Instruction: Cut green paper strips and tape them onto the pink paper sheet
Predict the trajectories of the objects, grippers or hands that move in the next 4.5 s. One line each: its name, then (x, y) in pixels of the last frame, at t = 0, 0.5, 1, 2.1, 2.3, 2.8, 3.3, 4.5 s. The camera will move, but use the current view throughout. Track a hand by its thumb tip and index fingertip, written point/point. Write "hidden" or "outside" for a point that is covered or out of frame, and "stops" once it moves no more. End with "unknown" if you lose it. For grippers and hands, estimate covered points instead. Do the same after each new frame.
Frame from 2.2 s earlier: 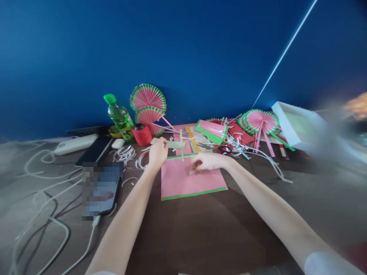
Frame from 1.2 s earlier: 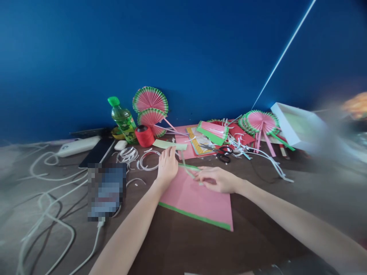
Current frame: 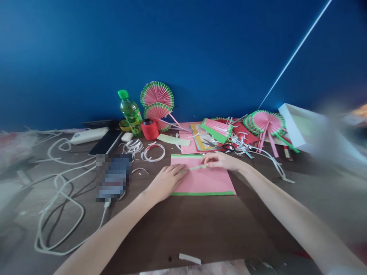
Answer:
pink paper sheet with green edges: (202, 175) (197, 178) (197, 177) (191, 174) stops
left hand: (183, 180)/(190, 172) (175, 177)/(185, 167) (173, 182)/(185, 172) (176, 185)/(188, 175) stops
right hand: (206, 166)/(206, 168) (208, 165)/(208, 165) (212, 170)/(213, 168) stops

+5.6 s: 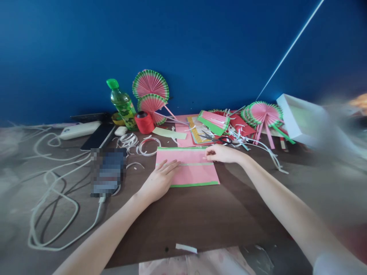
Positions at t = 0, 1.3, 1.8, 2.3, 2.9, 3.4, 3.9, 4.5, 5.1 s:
white tape roll: (150, 146) (172, 119) (180, 133) (172, 129) (175, 135) (177, 136) (181, 145) stops
left hand: (171, 175)/(181, 168) (171, 130)/(168, 131) (183, 137)/(184, 126) (177, 133)/(174, 127) (184, 145)/(180, 134) (186, 146)/(181, 135) (186, 144)/(183, 140) (188, 143)/(182, 141) (181, 141)/(178, 140)
right hand: (206, 159)/(208, 161) (191, 125)/(186, 123) (188, 126)/(178, 122) (179, 135)/(178, 131) (179, 139)/(178, 131) (180, 140)/(177, 129) (184, 132)/(183, 134) (185, 129)/(183, 127) (184, 137)/(183, 140)

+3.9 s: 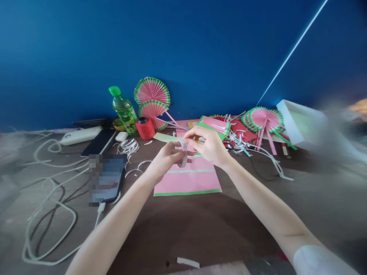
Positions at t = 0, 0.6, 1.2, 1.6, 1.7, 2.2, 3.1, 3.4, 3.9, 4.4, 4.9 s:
white tape roll: (183, 153) (185, 153) (183, 152) (181, 148) (182, 149) (179, 150) (179, 145) (180, 147) stops
left hand: (189, 152)/(185, 147) (190, 151)/(184, 149) (183, 148)/(180, 148) (184, 146)/(174, 141) (185, 147)/(178, 144) (182, 144)/(179, 152) (182, 145)/(183, 151) (182, 144)/(182, 150) (182, 146)/(181, 147) stops
right hand: (186, 139)/(185, 142) (187, 136)/(185, 135) (186, 145)/(185, 148) (185, 143)/(184, 149) (185, 144)/(184, 149) (184, 145)/(182, 150) (183, 147)/(185, 148) (182, 147)/(184, 149) (183, 147)/(184, 147) (183, 146)/(184, 148) (182, 147)/(183, 151)

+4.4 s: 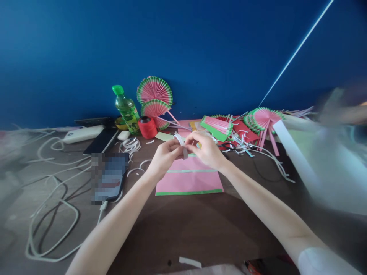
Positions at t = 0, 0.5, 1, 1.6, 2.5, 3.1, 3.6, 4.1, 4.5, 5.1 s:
white tape roll: (181, 145) (181, 148) (179, 145) (173, 143) (180, 147) (171, 145) (172, 142) (173, 143) (181, 149) (184, 147)
left hand: (187, 147)/(185, 146) (184, 148)/(186, 145) (184, 147)/(185, 141) (177, 140)/(178, 139) (182, 146)/(182, 142) (172, 139)/(174, 137) (180, 145)/(178, 136) (174, 141)/(176, 139) (183, 149)/(188, 148) (177, 145)/(181, 146)
right hand: (185, 145)/(187, 147) (185, 147)/(186, 150) (186, 144)/(185, 147) (183, 148)/(183, 152) (186, 146)/(184, 147) (183, 152)/(181, 154) (187, 144)/(187, 145) (189, 144)/(188, 146) (203, 128)/(203, 129) (205, 130)/(206, 131)

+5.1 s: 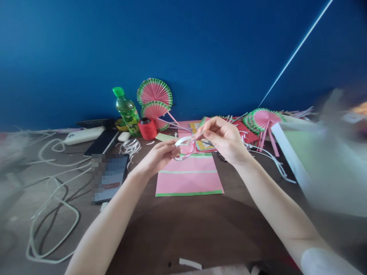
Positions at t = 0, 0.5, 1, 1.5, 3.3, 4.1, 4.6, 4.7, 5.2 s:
white tape roll: (183, 148) (177, 143) (146, 135) hidden (154, 148) stops
short piece of tape: (194, 138) (192, 138) (212, 123) (186, 137) (212, 151) (212, 150) (212, 160) (211, 162) (209, 166)
left hand: (177, 146)/(181, 147) (173, 141)/(179, 140) (147, 137)/(150, 139) (165, 141)/(168, 147) (198, 166)/(196, 174) stops
right hand: (204, 132)/(205, 133) (201, 135)/(204, 136) (232, 111)/(230, 113) (194, 133)/(198, 136) (221, 153)/(219, 154) (220, 154)/(219, 155) (216, 161)/(217, 160) (216, 162)/(216, 162) (213, 166)/(215, 164)

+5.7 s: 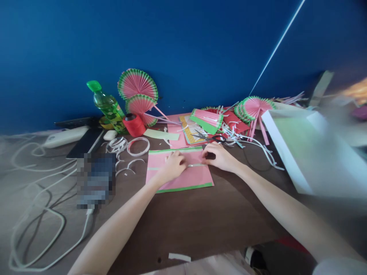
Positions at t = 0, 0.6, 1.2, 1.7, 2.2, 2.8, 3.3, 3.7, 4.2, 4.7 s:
right hand: (200, 161)/(204, 159) (200, 163)/(204, 160) (200, 164)/(203, 159) (200, 165)/(198, 162) (200, 166)/(197, 164) (200, 167)/(197, 167) stops

